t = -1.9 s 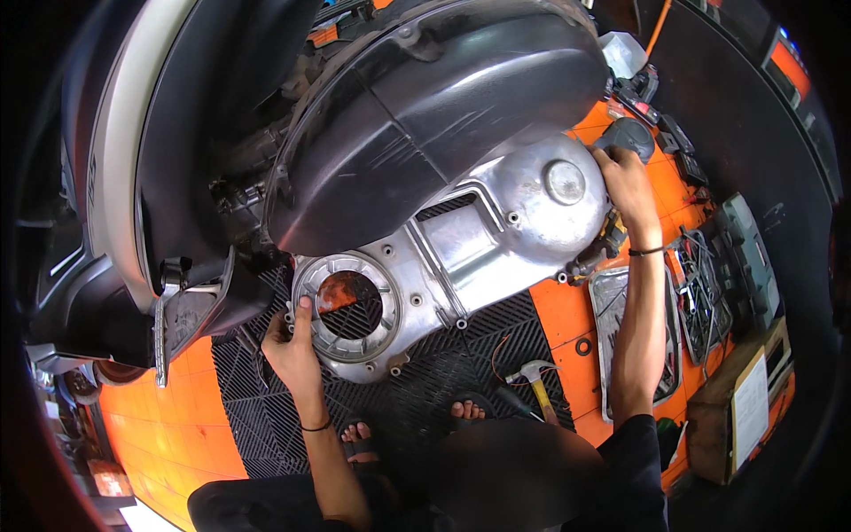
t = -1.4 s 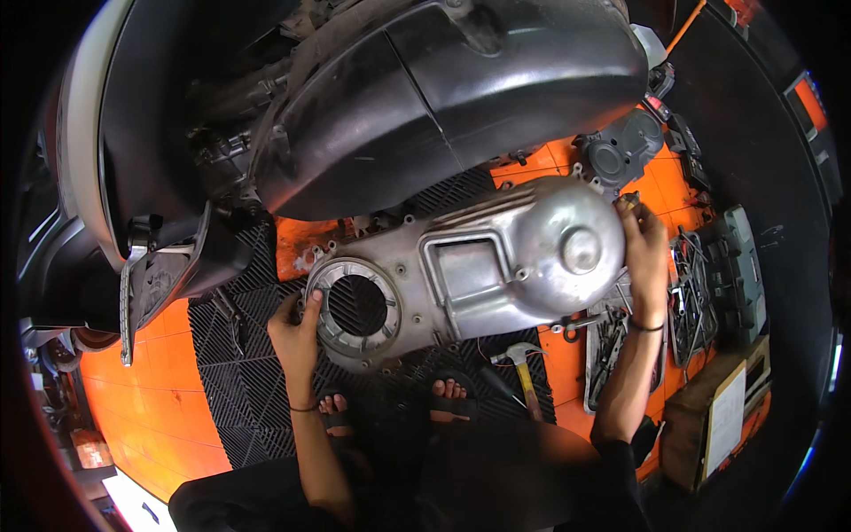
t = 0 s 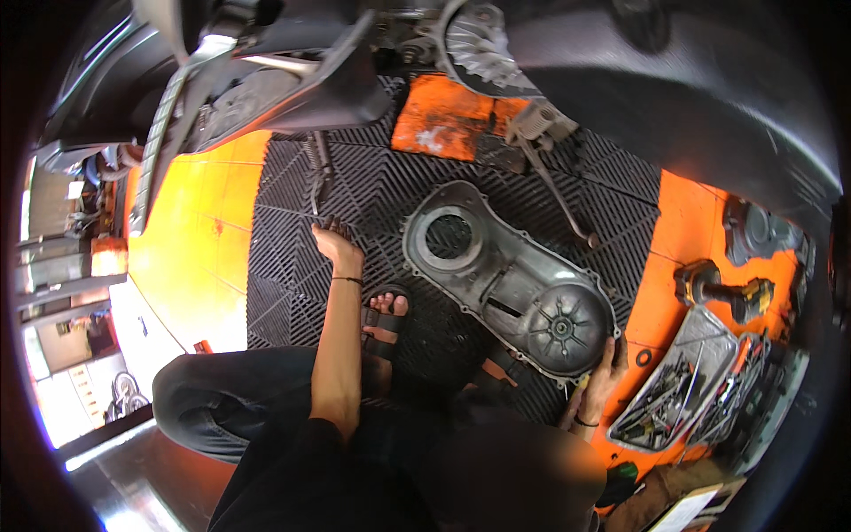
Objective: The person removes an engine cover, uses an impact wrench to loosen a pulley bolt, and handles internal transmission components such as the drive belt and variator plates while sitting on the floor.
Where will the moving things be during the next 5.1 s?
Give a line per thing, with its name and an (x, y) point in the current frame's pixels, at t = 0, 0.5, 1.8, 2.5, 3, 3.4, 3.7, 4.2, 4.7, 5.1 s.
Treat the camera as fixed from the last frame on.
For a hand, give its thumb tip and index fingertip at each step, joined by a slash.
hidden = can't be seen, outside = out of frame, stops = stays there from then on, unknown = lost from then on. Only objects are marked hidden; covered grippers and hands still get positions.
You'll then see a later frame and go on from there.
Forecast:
silver engine cover: (508, 282) (507, 284) (457, 273) (304, 204) (295, 165) stops
black and white rag: (617, 487) (617, 487) (617, 487) (617, 487) (617, 487) (633, 481) (576, 313) (573, 294) (625, 321) (607, 328)
dark metal bracket: (319, 170) (315, 168) (406, 122) (406, 122) (406, 122) (406, 122) (406, 122) (406, 122) (406, 122) hidden
left hand: (308, 226)/(327, 217) (291, 143)/(337, 138) (336, 209)/(353, 200) (271, 206)/(262, 214) (300, 147)/(287, 149) (424, 187)/(410, 173) (578, 302)/(588, 310) (560, 275)/(586, 278) (614, 347)/(627, 317) (571, 326)/(584, 338)
right hand: (612, 338)/(619, 331) (612, 336)/(613, 327) (604, 308)/(597, 319) (337, 119)/(343, 127) (483, 299)/(492, 280) (640, 485)/(644, 486) (575, 353)/(589, 339) (561, 312)/(584, 295) (654, 326)/(646, 312) (618, 316)/(610, 322)

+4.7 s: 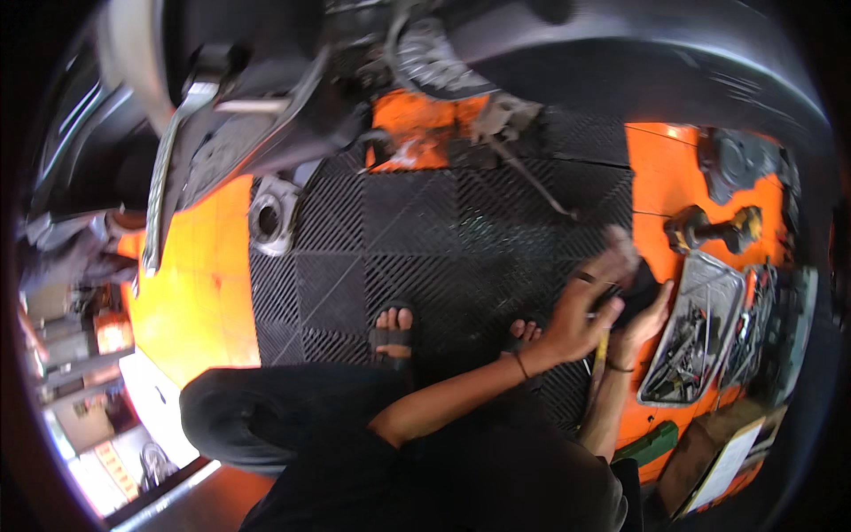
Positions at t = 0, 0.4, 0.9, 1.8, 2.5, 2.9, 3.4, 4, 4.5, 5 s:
yellow and black impact wrench: (714, 230) (714, 230) (714, 230) (564, 261) (562, 264) (536, 264) (544, 268) (594, 266) (588, 268) (588, 271)
black and white rag: (628, 282) (620, 297) (640, 414) (645, 422) stops
claw hammer with yellow handle: (601, 352) (601, 352) (601, 352) (601, 352) (605, 368) (614, 362) (624, 361) (635, 372) stops
small orange box: (758, 292) (758, 292) (758, 292) (758, 292) (758, 292) (758, 292) (758, 292) (754, 280) (725, 305) (716, 310)
left hand: (623, 308)/(629, 279) (579, 301)/(595, 310) (529, 194)/(562, 205) (578, 287)/(590, 214) (555, 281)/(589, 217) (562, 290)/(588, 215) (553, 276)/(580, 217) (586, 232)/(574, 191) (572, 216)/(564, 181) (582, 221)/(569, 185)
right hand: (659, 282)/(648, 271) (622, 282)/(617, 291) (648, 401)/(676, 409) (496, 272)/(542, 242) (587, 344)/(612, 331) (607, 340)/(623, 329) (619, 344)/(627, 341) (733, 271)/(745, 288) (708, 316)/(724, 314) (735, 303)/(745, 319)

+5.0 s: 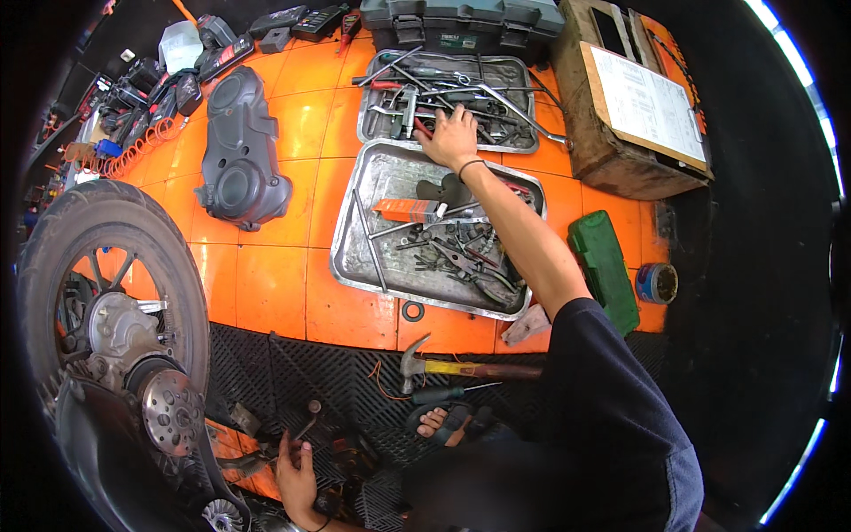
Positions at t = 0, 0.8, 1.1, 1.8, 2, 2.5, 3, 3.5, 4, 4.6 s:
yellow and black impact wrench: (335, 468) (340, 467) (337, 466) (339, 465) (339, 468) (342, 462) (335, 468) (341, 470) (347, 466) (346, 489)
long silver combination wrench: (523, 114) (517, 115) (527, 118) (554, 128) stops
left hand: (305, 443)/(284, 432) (308, 442)/(287, 432) (306, 442)/(287, 432) (308, 439)/(286, 428) (306, 439)/(285, 428) (303, 436)/(286, 426) (296, 431)/(285, 421) (300, 427)/(287, 417) (309, 428)/(295, 418) (325, 459)/(329, 462)
right hand: (423, 134)/(446, 108) (454, 123)/(457, 105) (481, 61)/(479, 51) (428, 160)/(434, 130) (426, 156)/(432, 126) (602, 242)/(551, 353) unknown

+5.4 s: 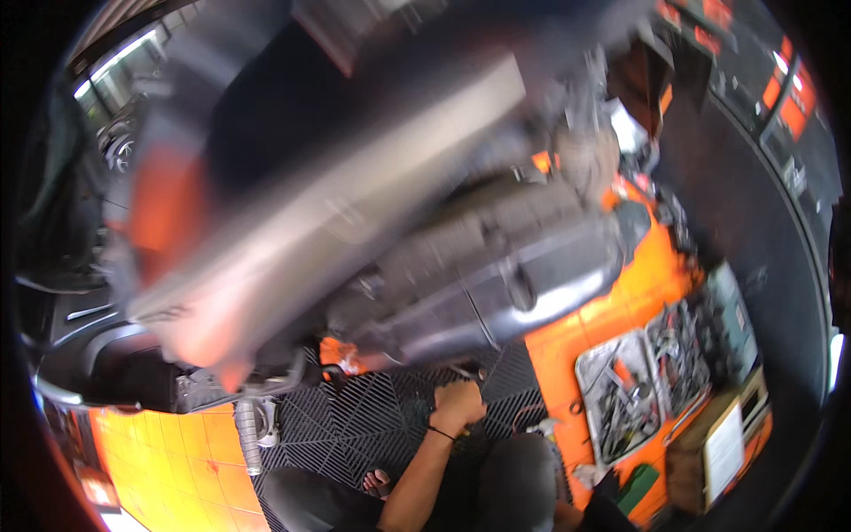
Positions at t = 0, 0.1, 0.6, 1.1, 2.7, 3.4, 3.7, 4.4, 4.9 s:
left hand: (487, 410)/(472, 405) (492, 416)/(480, 402) outside outside (46, 309)/(46, 310) (112, 211)/(111, 214) (169, 128)/(166, 130) (250, 82)/(250, 89) (347, 10)/(345, 17)
right hand: (503, 476)/(510, 465) (523, 467)/(529, 455) (573, 439)/(569, 439) (349, 517)/(370, 502) (107, 296)/(112, 302) (155, 151)/(161, 159) (180, 148)/(182, 155) (413, 30)/(411, 36) (449, 27)/(446, 31)

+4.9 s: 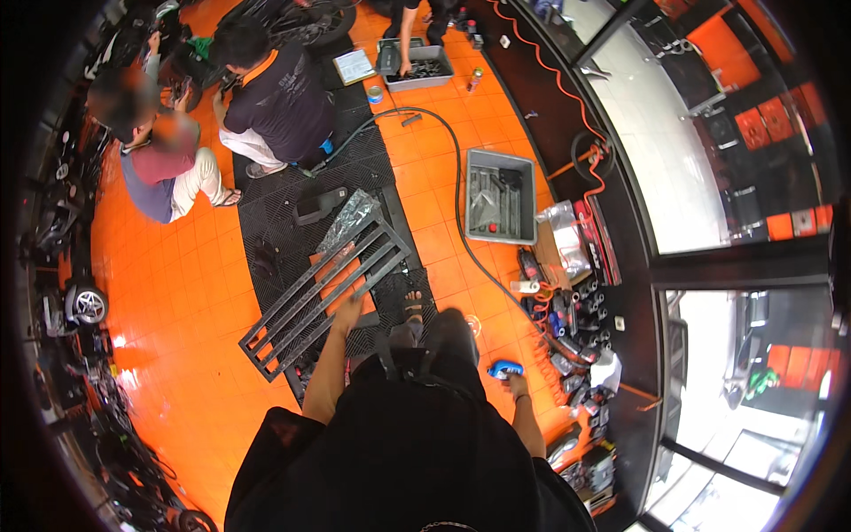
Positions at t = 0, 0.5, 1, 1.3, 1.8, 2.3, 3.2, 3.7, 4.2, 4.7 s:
long steel socket: hidden hidden hidden hidden hidden (434, 74) (426, 71) (418, 65) (437, 86) (445, 90)
left hand: (361, 299)/(359, 305) (377, 205)/(376, 214) (401, 194)/(405, 201) (411, 97)/(414, 100) (450, 96)/(453, 99) (438, 92)/(444, 95) (442, 88)/(447, 91) (439, 84)/(445, 87) (444, 89)/(436, 93) (448, 87)/(448, 92)
right hand: (508, 369)/(503, 373) (513, 216)/(513, 223) (510, 79)/(510, 82) (489, 74)/(490, 75) (428, 87)/(427, 85) (436, 86)/(435, 84) (429, 72)/(429, 71) (424, 62)/(422, 63) (440, 82)/(432, 85) (422, 88)/(414, 88)

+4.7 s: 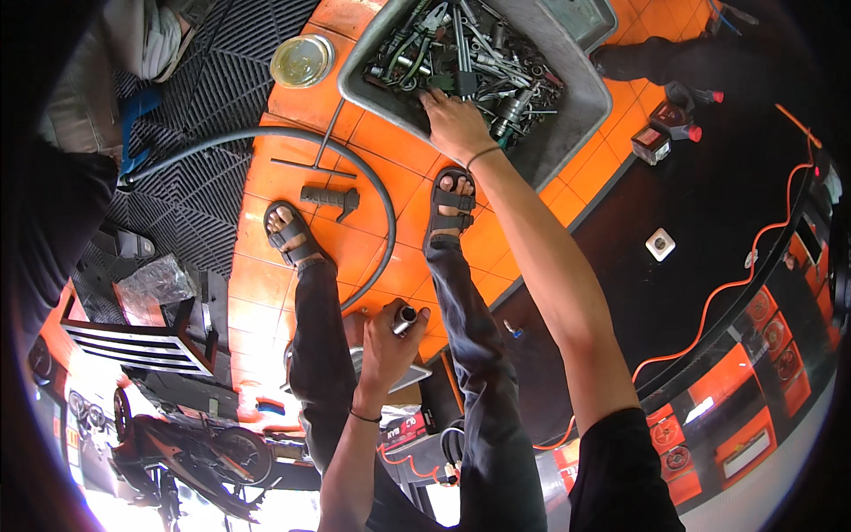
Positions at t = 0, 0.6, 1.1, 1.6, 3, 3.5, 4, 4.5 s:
long steel socket: (403, 319) (393, 310) (392, 308) (377, 312) (338, 461) (196, 470) (130, 428) (92, 416)
left hand: (422, 313)/(405, 322) (414, 301)/(401, 313) (414, 298)/(398, 314) (400, 297)/(390, 309) (337, 452)/(349, 443) (186, 463)/(196, 451) (125, 422)/(141, 417) (68, 384)/(75, 378)
right hand: (434, 117)/(420, 95) (495, 140)/(496, 129) (464, 114)/(493, 97) (436, 23)/(452, 25) (537, 169)/(567, 136) (57, 397)/(53, 374) unknown

